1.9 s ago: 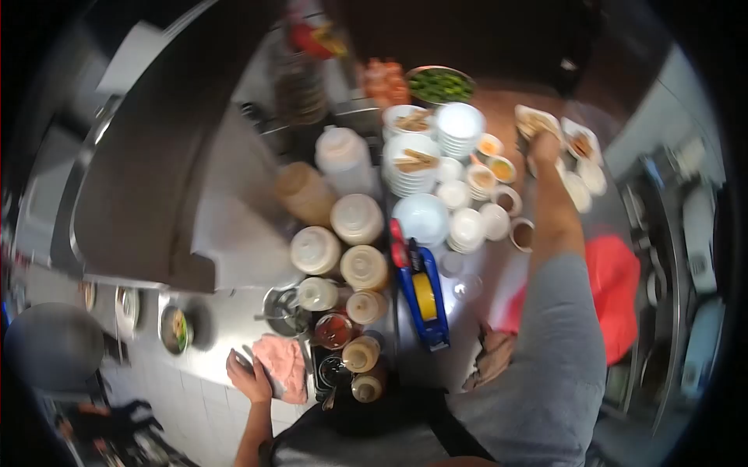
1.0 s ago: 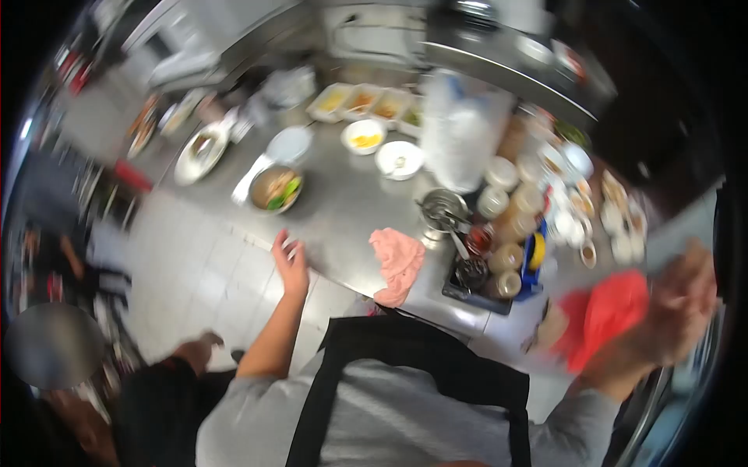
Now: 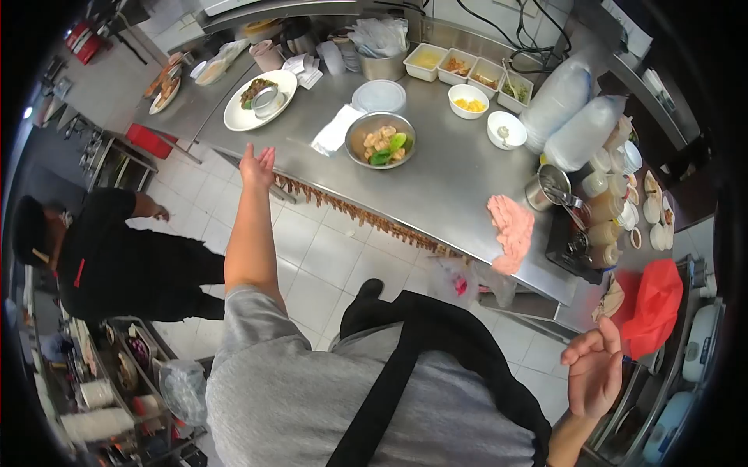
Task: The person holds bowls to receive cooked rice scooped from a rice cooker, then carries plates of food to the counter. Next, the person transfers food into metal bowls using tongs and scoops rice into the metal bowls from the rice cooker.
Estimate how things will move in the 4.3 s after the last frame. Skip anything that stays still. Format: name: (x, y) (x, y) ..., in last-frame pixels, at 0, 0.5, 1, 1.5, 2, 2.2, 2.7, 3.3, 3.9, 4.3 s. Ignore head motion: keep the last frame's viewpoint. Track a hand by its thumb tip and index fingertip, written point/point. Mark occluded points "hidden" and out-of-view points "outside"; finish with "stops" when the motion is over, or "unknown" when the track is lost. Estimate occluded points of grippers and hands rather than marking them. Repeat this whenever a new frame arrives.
white plate with stir-fry and upturned metal mold: (259, 100) (259, 101) (295, 128) (466, 214) (463, 187) stops
red bag: (646, 306) (646, 306) (646, 306) (646, 306) (664, 307) (660, 308) (674, 316) (676, 308) hidden hidden
left hand: (249, 144)/(252, 150) (253, 123)/(262, 121) (248, 170)/(260, 158) (424, 246)/(425, 233) (423, 217)/(407, 208) (622, 268)/(626, 241) (672, 283)/(661, 281) (652, 341)/(646, 344) (438, 464)/(436, 452) outside
right hand: (624, 354)/(602, 313) (474, 283)/(468, 272) (590, 317)/(599, 324) (638, 362)/(627, 361) (662, 335)/(652, 345) (662, 337)/(656, 341) (674, 305)/(675, 310) (673, 311)/(675, 314) (492, 316)/(498, 311) (378, 298)/(388, 293)

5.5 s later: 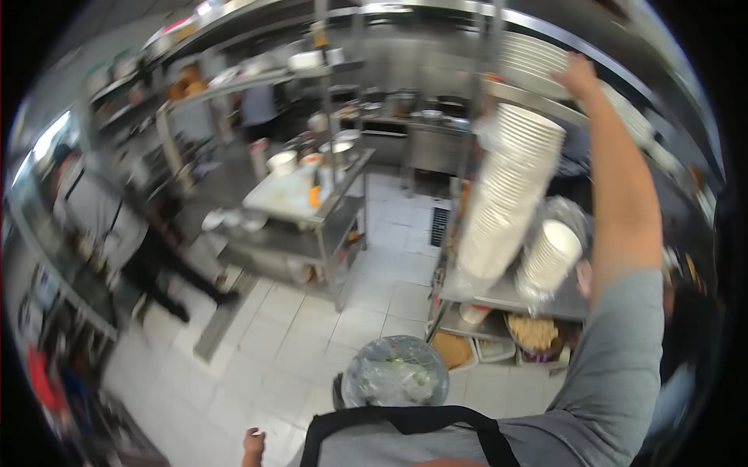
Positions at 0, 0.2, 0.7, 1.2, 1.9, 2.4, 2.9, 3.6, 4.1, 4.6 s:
large empty white plate: hidden hidden (548, 31) (420, 89) (105, 449) (100, 398) (75, 384) (57, 407) hidden hidden
steel mixing bowl of food: hidden hidden hidden hidden hidden hidden hidden hidden (58, 381) (45, 373)
green bok choy: hidden hidden hidden hidden hidden hidden hidden hidden (60, 379) (46, 372)
left hand: (265, 434)/(256, 430) outside outside outside outside/(134, 449) (85, 449)/(86, 448) unknown
right hand: (555, 74)/(568, 53) (538, 35)/(547, 26) (562, 5)/(565, 9) (667, 84)/(667, 82) (114, 403)/(110, 393) (115, 390)/(118, 391) (81, 374)/(85, 376) (55, 396)/(60, 401) (47, 367)/(51, 368) unknown

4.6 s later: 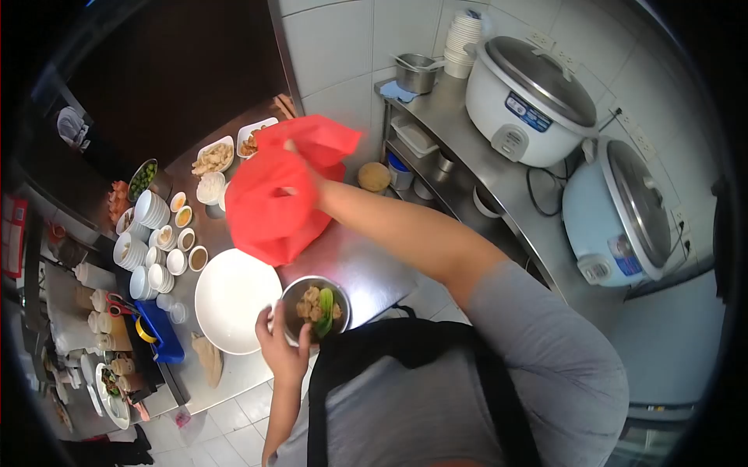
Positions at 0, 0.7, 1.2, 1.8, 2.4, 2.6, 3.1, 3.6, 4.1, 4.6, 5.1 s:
red bag: (284, 193) (302, 172) (285, 189) stops
small metal mold bowl: hidden hidden hidden (414, 52) (399, 48) (392, 46) (391, 82) (388, 83) (395, 83) (395, 91) (390, 81)
left hand: (305, 327)/(279, 303) (292, 145)/(281, 140) (329, 105)/(324, 95) (411, 53)/(420, 38) (394, 48)/(394, 47) (386, 48)/(388, 49) (386, 92)/(386, 90) (387, 88)/(375, 90) (394, 88)/(383, 88) (386, 93)/(381, 97) (383, 80)/(378, 85)
right hand: (284, 143)/(256, 159) (410, 64)/(406, 66) (412, 65)/(411, 67) (421, 47)/(418, 42) (412, 57)/(410, 56) (406, 70)/(404, 69) (412, 74)/(412, 74) (415, 80)/(411, 80) (417, 77)/(414, 80) (406, 57)/(406, 54) (411, 54)/(412, 50)

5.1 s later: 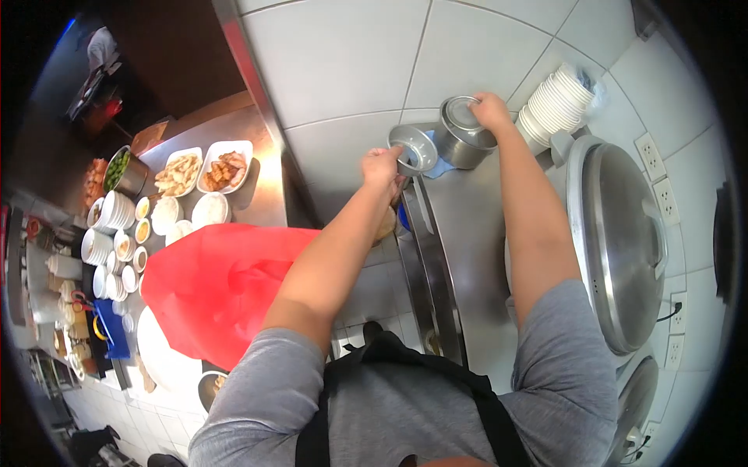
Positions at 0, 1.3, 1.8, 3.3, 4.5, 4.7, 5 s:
small metal mold bowl: (411, 149) (393, 196) (281, 320) (160, 437) (134, 448) (126, 447) (100, 432)
flat round metal mold insert: (464, 112) (497, 86) (428, 84) (161, 437) (135, 449) (127, 448) (100, 433)
beige cloth: hidden (144, 391) (144, 391) (134, 382) (133, 364) stops
left hand: (402, 145)/(392, 150) (382, 198)/(361, 196) (255, 343)/(260, 300) (155, 444)/(158, 440) (130, 453)/(130, 443) (121, 453)/(123, 444) (93, 437)/(96, 425)
right hand: (469, 105)/(474, 98) (496, 90)/(508, 87) (453, 111)/(473, 86) (124, 382)/(126, 378) (80, 335)/(80, 328) (66, 336)/(65, 329) (50, 365)/(47, 353)

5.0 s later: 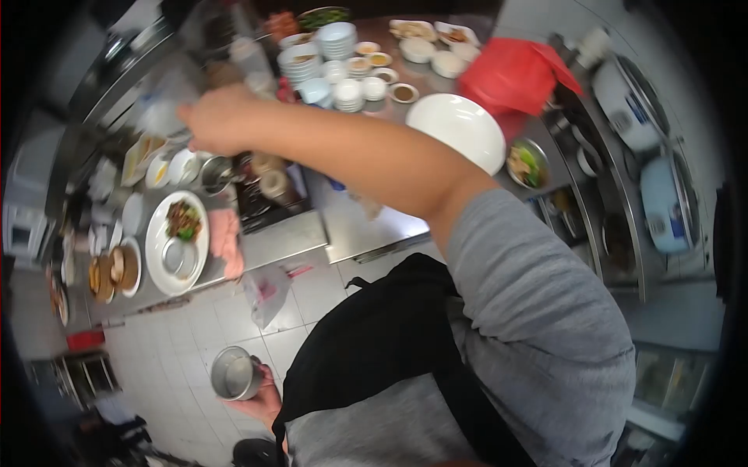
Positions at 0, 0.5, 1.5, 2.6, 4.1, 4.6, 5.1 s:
small metal mold bowl: (236, 374) (424, 212) (533, 140) (505, 154) (481, 156) stops
flat round metal mold insert: (237, 376) (426, 215) hidden hidden hidden hidden hidden
metal tongs: hidden (547, 155) (573, 136) (544, 144) (542, 157) (544, 141) (552, 149)
green bok choy: (529, 161) (529, 161) (537, 133) (491, 155) (467, 155) stops
left hand: (217, 392)/(226, 362) (395, 206)/(415, 194) (514, 115)/(530, 128) (483, 137)/(500, 141) (458, 146)/(478, 146) (459, 147)/(481, 145) (464, 147)/(482, 145)
right hand: (195, 146)/(199, 124) (557, 159)/(563, 160) (578, 144)/(576, 141) (553, 150)/(551, 147) (549, 161)/(552, 153) (555, 150)/(553, 144) (560, 159)/(561, 154)

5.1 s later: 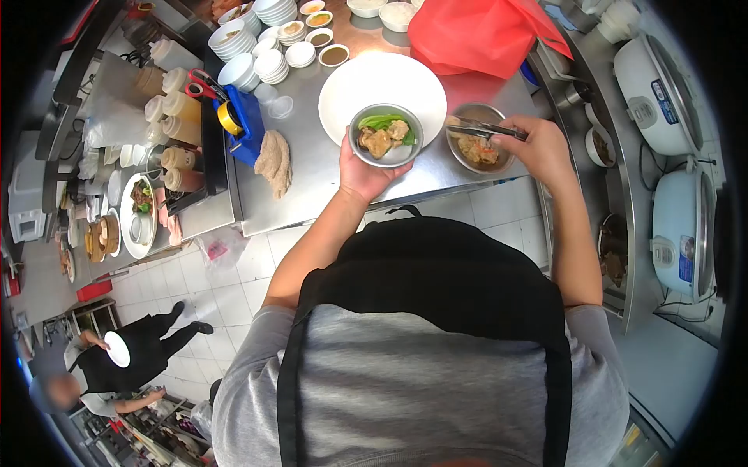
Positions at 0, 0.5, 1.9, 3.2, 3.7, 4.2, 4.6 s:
small metal mold bowl: (386, 135) (394, 136) (409, 129) (419, 135) (423, 134) (423, 141) (421, 142)
metal tongs: (486, 128) (502, 133) (465, 131) (485, 130) (460, 130) (448, 135) (449, 141)
green bok choy: (383, 124) (390, 124) (403, 116) (414, 122) stops
left hand: (348, 126)/(388, 119) (356, 124)/(396, 119) (371, 117)/(413, 112) (381, 122)/(419, 118) (386, 119)/(425, 116) (387, 124)/(428, 123) (383, 124)/(425, 122)
right hand: (494, 144)/(504, 137) (512, 139)/(525, 134) (477, 145)/(490, 141) (488, 143)/(498, 138) (473, 140)/(481, 126) (460, 146)/(463, 129) (462, 146)/(465, 134)

